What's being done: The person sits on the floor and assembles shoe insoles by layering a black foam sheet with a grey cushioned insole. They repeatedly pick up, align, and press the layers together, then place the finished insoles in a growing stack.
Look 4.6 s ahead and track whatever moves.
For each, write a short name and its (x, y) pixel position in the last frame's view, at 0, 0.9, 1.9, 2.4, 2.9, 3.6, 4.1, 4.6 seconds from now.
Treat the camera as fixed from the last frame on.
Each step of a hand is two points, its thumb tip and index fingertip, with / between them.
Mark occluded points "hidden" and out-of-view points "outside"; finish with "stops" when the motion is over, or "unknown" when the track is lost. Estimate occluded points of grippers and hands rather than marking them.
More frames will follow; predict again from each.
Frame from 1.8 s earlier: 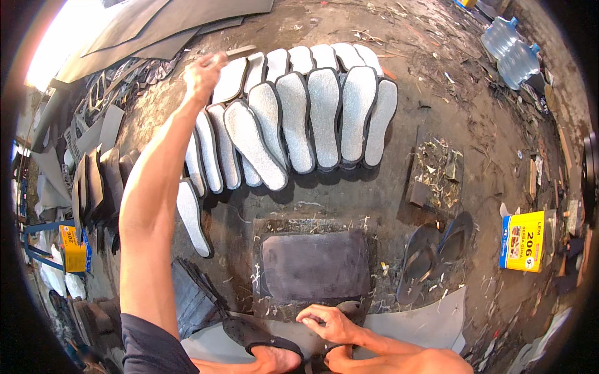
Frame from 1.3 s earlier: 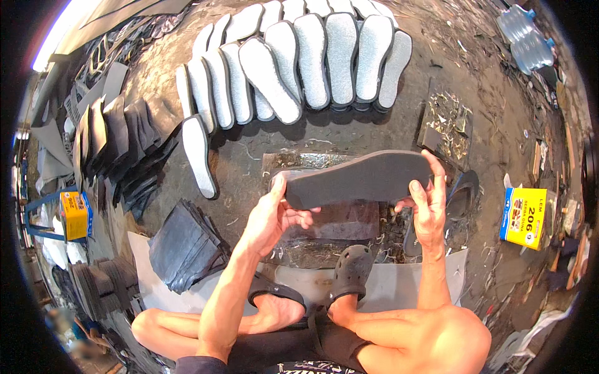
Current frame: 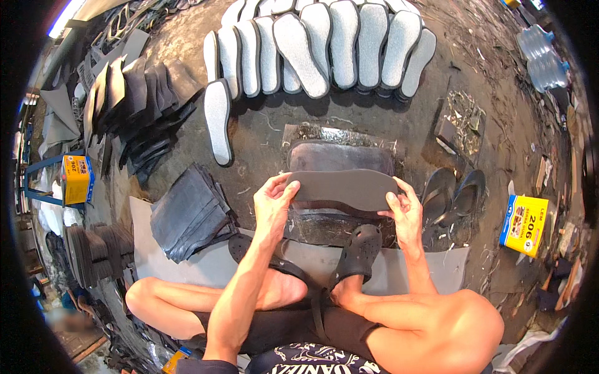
grey cushioned insole with black backing: (342, 190) (346, 196) (327, 199) (346, 191) (366, 181) stops
grey cushioned insole with black backing: (218, 122) (218, 122) (209, 113) (304, 189) (415, 180) (409, 214) (347, 159) (346, 160)
wide black foam sheet: (341, 164) (341, 164) (341, 164) (341, 164) (341, 164) (356, 170) (337, 182) (337, 182)
left hand: (296, 183)/(290, 174) (296, 202)/(287, 197) (238, 138)/(197, 139) (320, 202)/(306, 173) (342, 165)/(344, 141) (331, 177)/(338, 159) (294, 181)/(280, 172) (293, 184)/(281, 176)
right hand: (389, 192)/(394, 175) (384, 202)/(393, 186) (363, 171)/(373, 143) (362, 187)/(360, 172) (445, 185)/(443, 170) (434, 201)/(431, 186) (384, 172)/(391, 159) (381, 175)/(389, 161)

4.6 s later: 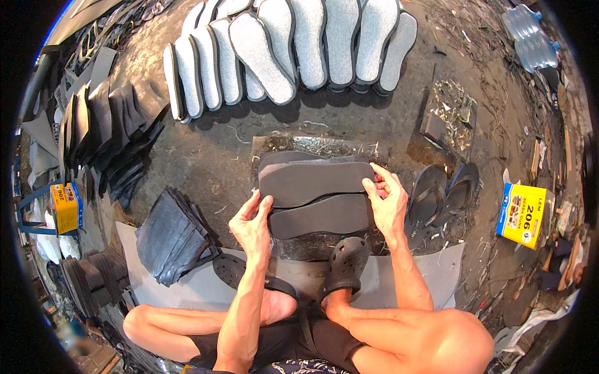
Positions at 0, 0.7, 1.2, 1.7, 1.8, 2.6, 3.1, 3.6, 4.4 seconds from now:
grey cushioned insole with black backing: (319, 216) (319, 216) (319, 216) (309, 231) (293, 236) hidden hidden hidden hidden
grey cushioned insole with black backing: (316, 181) (316, 181) (300, 182) (300, 197) (269, 204) hidden hidden hidden hidden
wide black foam sheet: (315, 195) (315, 195) (306, 197) (302, 219) (281, 221) (64, 133) stops
left hand: (270, 199)/(258, 190) (273, 193)/(262, 195) (274, 196)/(260, 199) (249, 219)/(244, 198) (221, 229)/(215, 210) (76, 175)/(74, 169) (157, 242)/(148, 246) (165, 246)/(152, 251) (182, 239)/(176, 234)
right hand: (364, 181)/(372, 165) (365, 180)/(379, 160) (345, 182)/(355, 150) (378, 177)/(372, 170) (353, 176)/(353, 176) (354, 220)/(351, 219) (360, 229)/(358, 227) (360, 231)/(357, 230) (359, 253)/(351, 240)

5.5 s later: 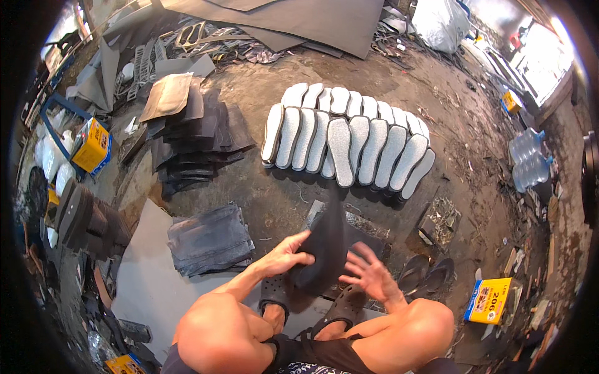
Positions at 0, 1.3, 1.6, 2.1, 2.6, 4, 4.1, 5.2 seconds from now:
narrow black foam sheet with traced outline: (324, 247) (374, 269) (389, 267) (370, 267) (352, 244) stops
grey cushioned insole with black backing: (313, 95) (329, 83) (343, 78) (346, 239) hidden hidden hidden hidden
left hand: (314, 261)/(324, 240) (330, 75)/(317, 84) (338, 97)/(331, 95) (316, 252)/(324, 226) (312, 240)/(310, 226) (310, 237)/(307, 237) (310, 237)/(307, 237) (308, 234)/(302, 232)
right hand: (378, 263)/(357, 244) (394, 276)/(395, 266) (409, 275)/(408, 265) (422, 266)/(428, 239) (392, 248)/(393, 239) (391, 251)/(394, 248) (391, 251)/(393, 248) (382, 253)/(385, 252)

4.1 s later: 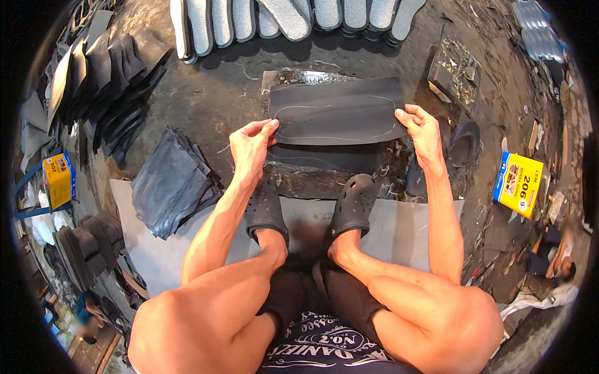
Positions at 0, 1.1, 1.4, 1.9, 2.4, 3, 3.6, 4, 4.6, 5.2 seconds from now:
narrow black foam sheet with traced outline: (336, 112) (333, 113) (331, 112) (331, 113) (337, 113) (317, 112) (86, 181) (98, 181) (117, 181) (117, 181)
narrow black foam sheet with traced outline: hidden hidden hidden hidden hidden hidden hidden (179, 163) (174, 167) (216, 152)
left hand: (276, 120)/(274, 121) (273, 118)/(267, 117) (273, 118)/(267, 121) (304, 131)/(305, 98) (300, 143)/(288, 99) (292, 118)/(273, 111) (117, 200)/(118, 191) (120, 204)/(123, 195) (158, 202)/(152, 202) (238, 170)/(234, 170)
right hand: (396, 112)/(399, 107) (385, 116)/(389, 113) (384, 116)/(392, 113) (311, 137)/(312, 104) (365, 147)/(384, 97) (357, 105)/(356, 80) (404, 134)/(400, 127) (374, 135)/(371, 129) (340, 145)/(338, 141) (226, 143)/(235, 165)

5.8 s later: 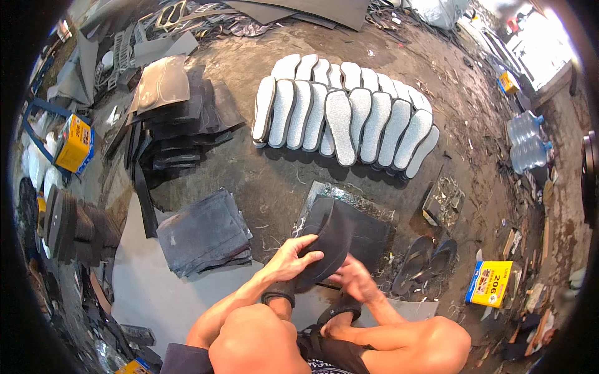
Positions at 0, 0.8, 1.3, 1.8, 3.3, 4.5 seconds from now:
narrow black foam sheet with traced outline: (326, 245) (351, 271) (363, 271) (347, 222) (344, 248) (342, 246)
grey cushioned insole with black backing: (341, 127) (328, 120) (311, 136) (322, 114) (352, 228) (352, 228)
left hand: (323, 256)/(329, 243) (341, 155)/(319, 143) (319, 177)/(309, 164) (329, 139)/(307, 121) (311, 231)/(303, 226) (305, 229)/(299, 226)
right hand: (344, 268)/(334, 255) (385, 255)/(381, 244) (393, 257)/(386, 248) (362, 181)/(355, 178) (388, 253)/(390, 249) (387, 247)/(387, 245)

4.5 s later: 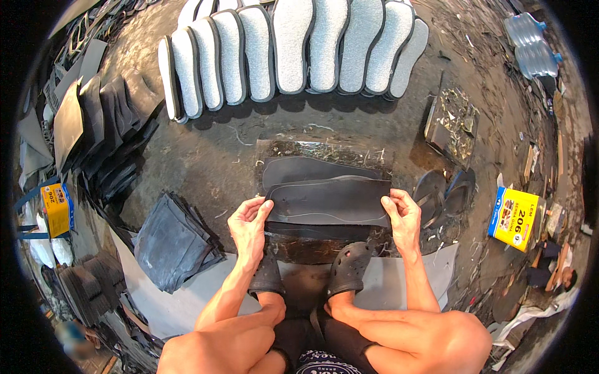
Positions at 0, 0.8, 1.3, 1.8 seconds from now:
left hand: (270, 203)/(264, 199) (274, 201)/(264, 195) (343, 211)/(347, 173) (329, 215)/(330, 178)
right hand: (384, 199)/(386, 193) (380, 190)/(384, 186) (370, 194)/(385, 180) (356, 201)/(368, 190)

